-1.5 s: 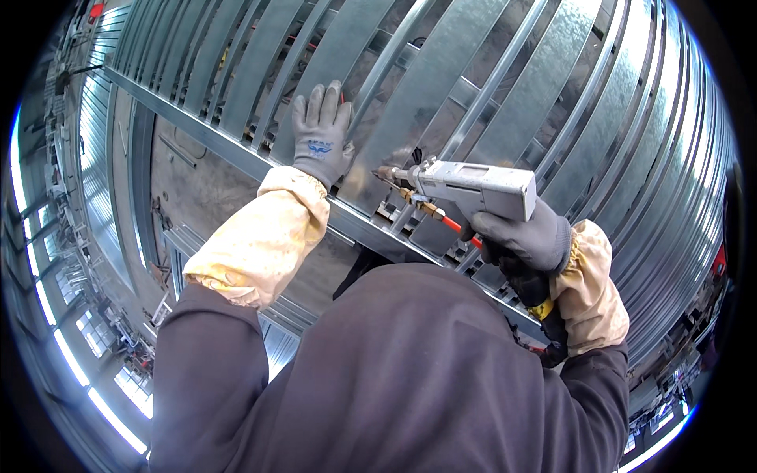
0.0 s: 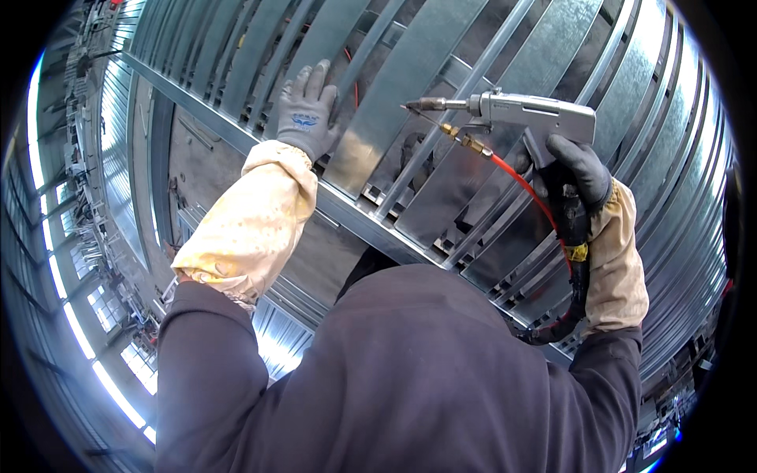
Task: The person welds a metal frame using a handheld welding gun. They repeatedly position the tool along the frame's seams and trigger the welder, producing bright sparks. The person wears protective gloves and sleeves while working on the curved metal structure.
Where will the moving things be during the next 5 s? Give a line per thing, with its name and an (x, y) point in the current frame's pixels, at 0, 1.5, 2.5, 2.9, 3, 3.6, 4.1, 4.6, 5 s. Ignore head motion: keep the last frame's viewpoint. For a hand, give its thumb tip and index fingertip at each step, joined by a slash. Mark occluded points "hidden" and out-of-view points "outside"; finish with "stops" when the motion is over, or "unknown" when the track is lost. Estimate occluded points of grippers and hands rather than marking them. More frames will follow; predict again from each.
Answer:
silver handheld welding gun: (530, 119) (359, 136) (361, 139) (362, 140) (363, 140) (369, 144) (378, 144) (472, 171) (551, 211)
left hand: (336, 120)/(332, 87) (355, 110)/(374, 61) (353, 106)/(373, 61) (354, 106)/(373, 61) (354, 106)/(372, 61) (354, 106)/(373, 61) (355, 106)/(373, 60) (357, 101)/(372, 56) (399, 134)/(371, 63)
right hand: (552, 133)/(526, 137) (357, 152)/(359, 143) (359, 159)/(362, 145) (359, 161)/(361, 147) (361, 160)/(361, 148) (366, 162)/(368, 154) (376, 161)/(377, 148) (472, 204)/(468, 185) (546, 244)/(537, 212)

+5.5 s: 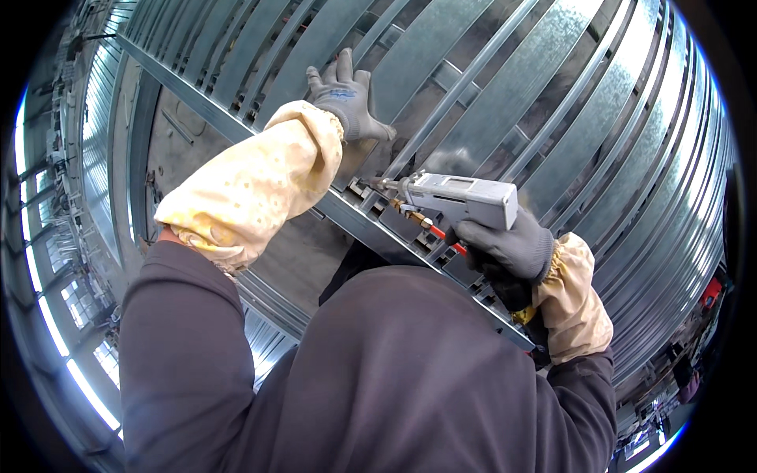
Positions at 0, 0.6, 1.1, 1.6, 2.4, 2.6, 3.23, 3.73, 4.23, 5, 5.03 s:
silver handheld welding gun: (459, 201) (441, 201) (455, 185) (453, 186) (396, 151) (388, 148) (379, 148) (378, 151) (380, 155) (384, 161) (384, 161)
right hand: (459, 227)/(454, 224) (438, 227)/(434, 212) (449, 210)/(448, 208) (448, 213)/(448, 209) (399, 170)/(387, 160) (389, 166)/(381, 160) (374, 169)/(369, 158) (367, 173)/(368, 166) (370, 176)/(375, 176) (378, 179)/(381, 181) (378, 180)/(381, 180)

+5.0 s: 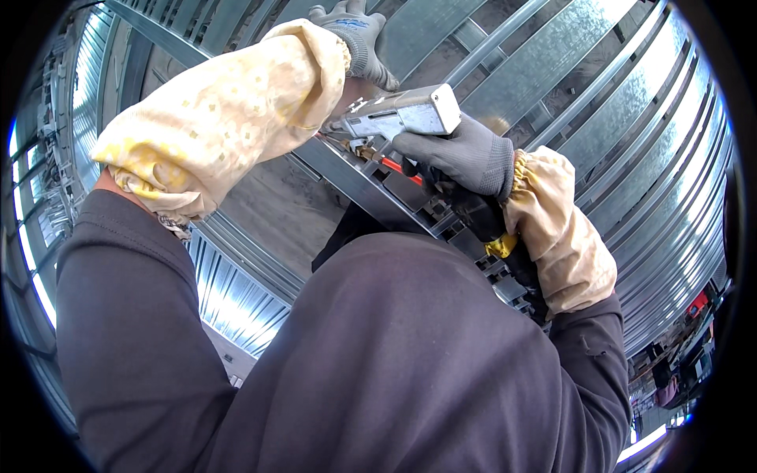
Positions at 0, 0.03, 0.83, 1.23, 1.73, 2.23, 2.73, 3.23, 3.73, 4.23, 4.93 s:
silver handheld welding gun: (400, 118) (400, 118) (409, 124) (412, 128) (417, 134) (423, 140) (426, 146) (432, 151) (436, 156) stops
right hand: (392, 139)/(392, 141) (392, 140)/(392, 141) (400, 147)/(402, 152) (403, 150)/(404, 153) (412, 158)/(411, 159) (418, 165)/(417, 162) (422, 168)/(417, 167) (428, 175)/(424, 168) (433, 183)/(428, 173) (436, 185)/(431, 179) (431, 190)/(429, 180)

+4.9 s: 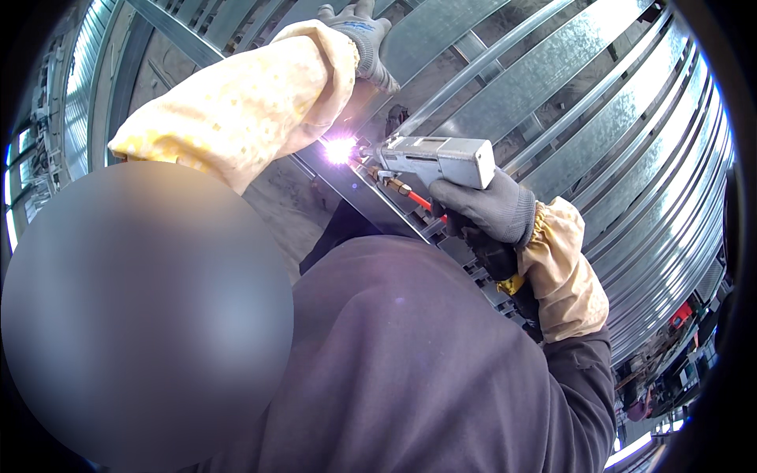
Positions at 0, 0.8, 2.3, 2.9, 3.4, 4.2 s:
silver handheld welding gun: (435, 162) (438, 137) (416, 124) (421, 130) (428, 134) (435, 139)
left hand: (386, 88)/(382, 29) (316, 42)/(297, 25) (411, 214)/(399, 155) (417, 219)/(405, 157) (424, 226)/(412, 165) (427, 233)/(421, 171)
right hand: (432, 189)/(428, 180) (442, 161)/(429, 143) (415, 152)/(406, 133) (421, 159)/(413, 150) (426, 165)/(418, 153) (433, 167)/(429, 160)

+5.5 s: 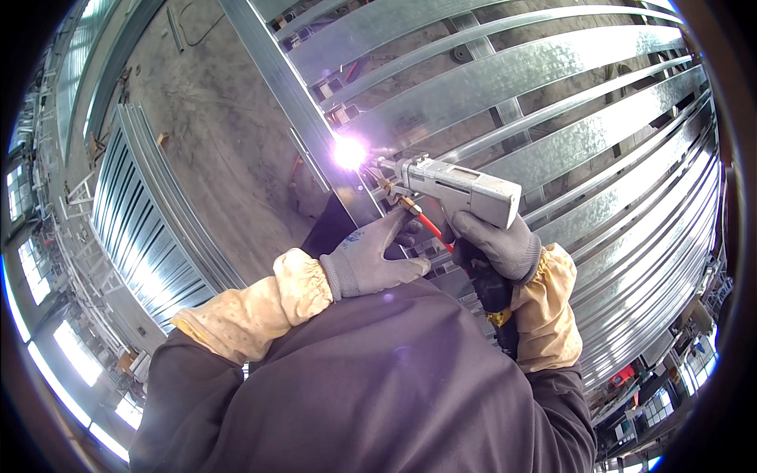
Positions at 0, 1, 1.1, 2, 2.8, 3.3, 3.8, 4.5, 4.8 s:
silver handheld welding gun: (459, 190) (461, 194) (461, 194) (463, 197) (464, 200) (464, 201) (516, 231) (479, 246) (483, 248)
left hand: (422, 268)/(425, 211) (424, 270)/(431, 221) (420, 270)/(431, 217) (422, 272)/(428, 219) (425, 271)/(426, 221) (421, 271)/(429, 216) (408, 212)/(410, 186) (420, 165)/(447, 127) (419, 165)/(444, 125)
right hand: (455, 217)/(445, 200) (456, 220)/(449, 208) (456, 221)/(449, 208) (457, 223)/(450, 211) (458, 226)/(450, 215) (458, 226)/(450, 215) (524, 251)/(504, 228) (472, 274)/(464, 251) (475, 275)/(466, 254)

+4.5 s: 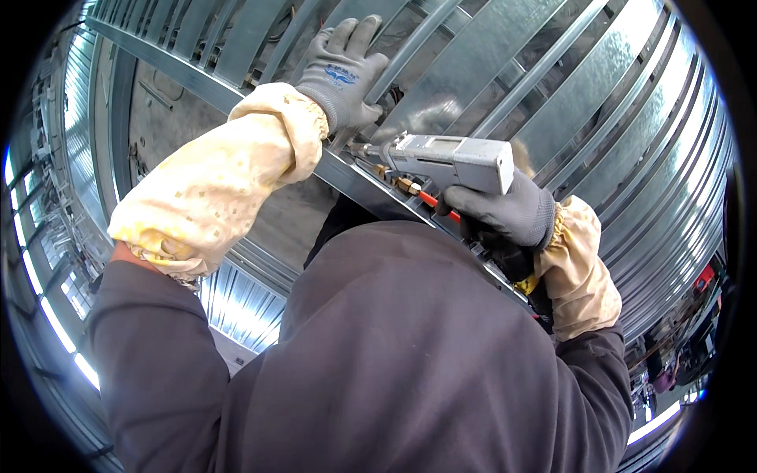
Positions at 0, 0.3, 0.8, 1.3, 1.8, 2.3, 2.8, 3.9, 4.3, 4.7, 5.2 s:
silver handheld welding gun: (450, 162) (453, 162) (432, 135) (430, 134) (433, 137) (438, 142) (443, 146) (466, 142) (635, 167) (658, 420) outside
left hand: (372, 104)/(380, 55) (370, 105)/(376, 54) (370, 110)/(376, 56) (371, 108)/(377, 55) (370, 106)/(377, 57) (370, 107)/(377, 58) (370, 107)/(376, 57) (328, 84)/(308, 46) (319, 250)/(311, 226) (339, 228)/(336, 200) (370, 215)/(365, 190)
right hand: (448, 198)/(439, 175) (450, 198)/(440, 177) (433, 164)/(425, 159) (430, 163)/(424, 162) (433, 165)/(424, 163) (439, 170)/(430, 164) (443, 171)/(437, 168) (475, 171)/(461, 159) (640, 204)/(607, 196) (636, 440)/(642, 407) outside

